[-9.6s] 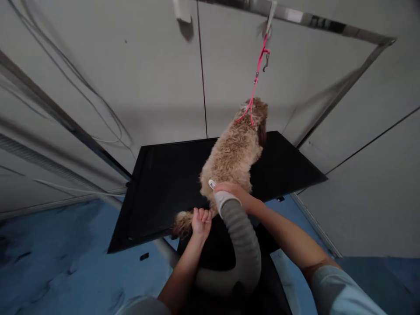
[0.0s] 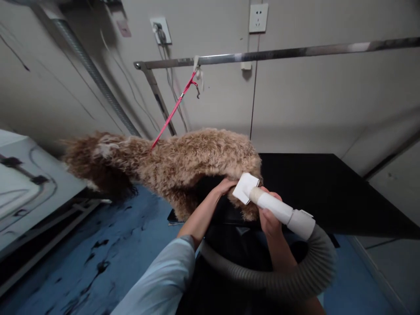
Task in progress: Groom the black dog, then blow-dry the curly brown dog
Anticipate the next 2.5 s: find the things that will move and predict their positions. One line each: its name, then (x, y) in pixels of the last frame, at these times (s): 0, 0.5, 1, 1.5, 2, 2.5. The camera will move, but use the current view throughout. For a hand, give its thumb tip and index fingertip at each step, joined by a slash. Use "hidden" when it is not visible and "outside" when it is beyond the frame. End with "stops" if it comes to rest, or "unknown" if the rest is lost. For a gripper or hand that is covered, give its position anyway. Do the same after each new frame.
white blow-dryer nozzle with gray hose: (274, 207) (273, 212) (269, 212) (272, 217) (266, 221) (261, 220)
right hand: (264, 207)/(271, 194) (258, 215)/(270, 200) (256, 216)/(266, 201) (258, 220)/(268, 206) (255, 226)/(262, 210) (249, 226)/(256, 209)

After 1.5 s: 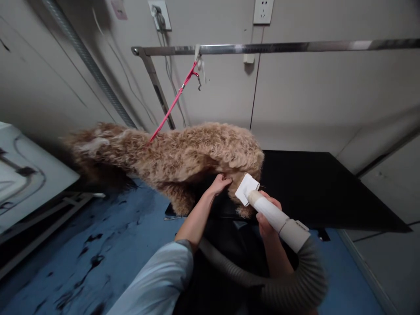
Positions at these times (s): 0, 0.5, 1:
white blow-dryer nozzle with gray hose: (270, 211) (264, 214) (260, 214)
left hand: (235, 180)/(233, 178) (231, 186)/(226, 188) (229, 191)/(223, 193)
right hand: (257, 214)/(267, 201) (254, 219)/(260, 204) (248, 220)/(255, 203)

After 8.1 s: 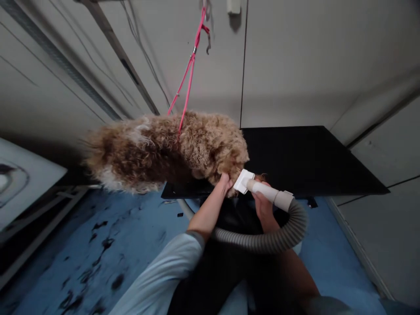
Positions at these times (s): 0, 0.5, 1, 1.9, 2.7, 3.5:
white blow-dryer nozzle with gray hose: (264, 190) (265, 205) (265, 203) (265, 204) (265, 201) (283, 217)
curly brown dog: (184, 147) (173, 147) (162, 144) (177, 146) (158, 144) (162, 145)
left hand: (231, 162)/(238, 166) (233, 174)/(237, 174) (223, 174)/(231, 173) (230, 179)/(234, 177) (218, 170)/(234, 170) (221, 172)/(228, 177)
right hand: (256, 192)/(263, 184) (260, 203)/(265, 195) (257, 205)/(262, 195) (256, 205)/(262, 195) (253, 206)/(260, 191) (281, 221)/(282, 211)

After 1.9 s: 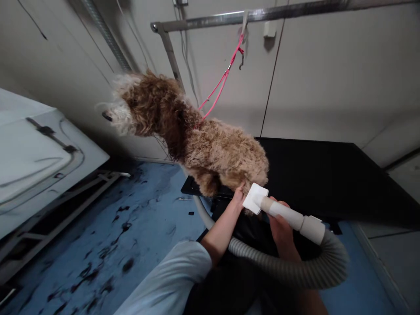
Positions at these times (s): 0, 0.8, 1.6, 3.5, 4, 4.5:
white blow-dryer nozzle with gray hose: (283, 213) (286, 208) (304, 229) (263, 210) (277, 200) (289, 206)
curly brown dog: (203, 145) (190, 140) (193, 141) hidden (187, 149) hidden
left hand: (248, 182)/(252, 181) (238, 172)/(253, 173) (240, 174)/(247, 179) unknown
right hand: (274, 212)/(281, 202) (273, 210)/(280, 197) (302, 232)/(303, 223) (254, 206)/(257, 197) (265, 196)/(272, 191) (280, 202)/(287, 199)

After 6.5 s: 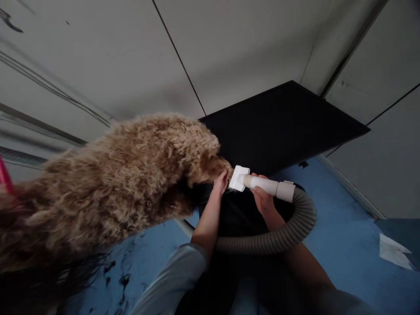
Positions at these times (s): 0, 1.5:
white blow-dryer nozzle with gray hose: (264, 185) (255, 180)
curly brown dog: (112, 186) (105, 177)
left hand: (229, 169)/(227, 167) (208, 163)/(217, 165)
right hand: (254, 187)/(260, 178) (249, 184)/(251, 174)

